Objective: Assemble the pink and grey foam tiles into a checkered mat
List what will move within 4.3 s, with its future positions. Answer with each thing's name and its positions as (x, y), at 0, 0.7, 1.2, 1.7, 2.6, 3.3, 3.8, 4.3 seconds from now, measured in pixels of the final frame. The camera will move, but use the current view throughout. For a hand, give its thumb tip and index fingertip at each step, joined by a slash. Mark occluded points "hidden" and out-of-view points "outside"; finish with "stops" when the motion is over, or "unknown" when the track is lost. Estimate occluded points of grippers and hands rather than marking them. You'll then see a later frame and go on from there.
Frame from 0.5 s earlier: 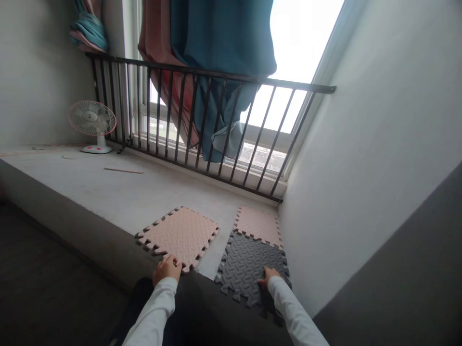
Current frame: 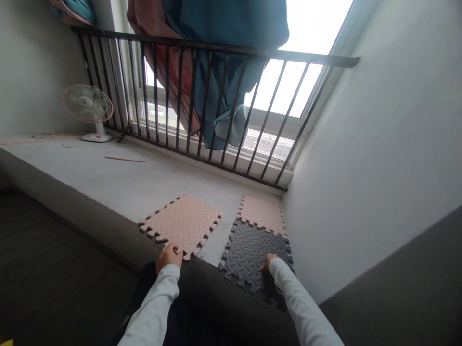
pink foam tile: (182, 223) (182, 224) (182, 224) (181, 223) (175, 223) (162, 220) stops
left hand: (179, 250)/(178, 250) (179, 250)/(178, 249) (178, 251)/(179, 250) (178, 251)/(178, 242) (175, 250)/(176, 242) (161, 247)/(162, 239) (200, 257)/(204, 244) (235, 274)/(241, 262)
right hand: (263, 270)/(265, 261) (262, 271)/(265, 260) (261, 273)/(265, 260) (261, 272)/(265, 260) (260, 271)/(267, 259) (261, 272)/(267, 258) (261, 272)/(264, 258) (260, 257)/(262, 249)

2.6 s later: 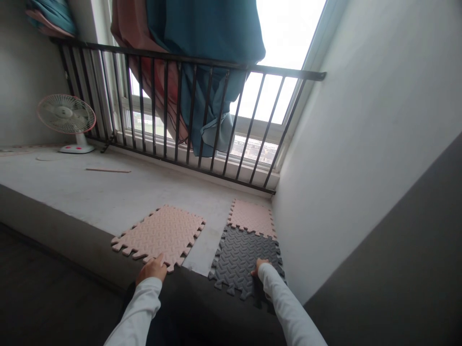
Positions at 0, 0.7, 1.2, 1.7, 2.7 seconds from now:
pink foam tile: (162, 234) (148, 232) stops
left hand: (162, 263)/(163, 254) (147, 260)/(148, 253) (188, 267)/(193, 254) (225, 282)/(231, 269) (229, 274)/(232, 271)
right hand: (251, 276)/(257, 263) (252, 277)/(257, 262) (252, 277)/(255, 263) (250, 262)/(252, 253) (248, 223)/(262, 222)

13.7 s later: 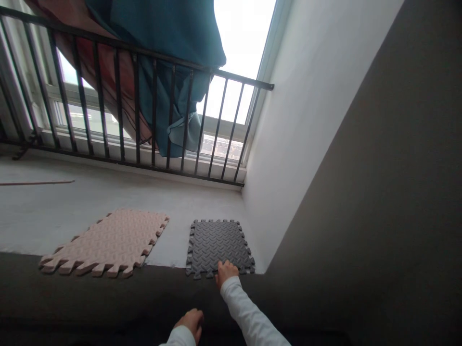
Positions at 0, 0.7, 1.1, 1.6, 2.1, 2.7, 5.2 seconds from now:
grey foam tile: (219, 246) (222, 248) (224, 253) (225, 253) (225, 251) (229, 250) (229, 247)
right hand: (218, 278)/(220, 267) (225, 270)/(228, 264) (227, 279)/(231, 275) (196, 296)/(196, 279) (195, 292)/(193, 274) (197, 283)/(197, 267) unknown

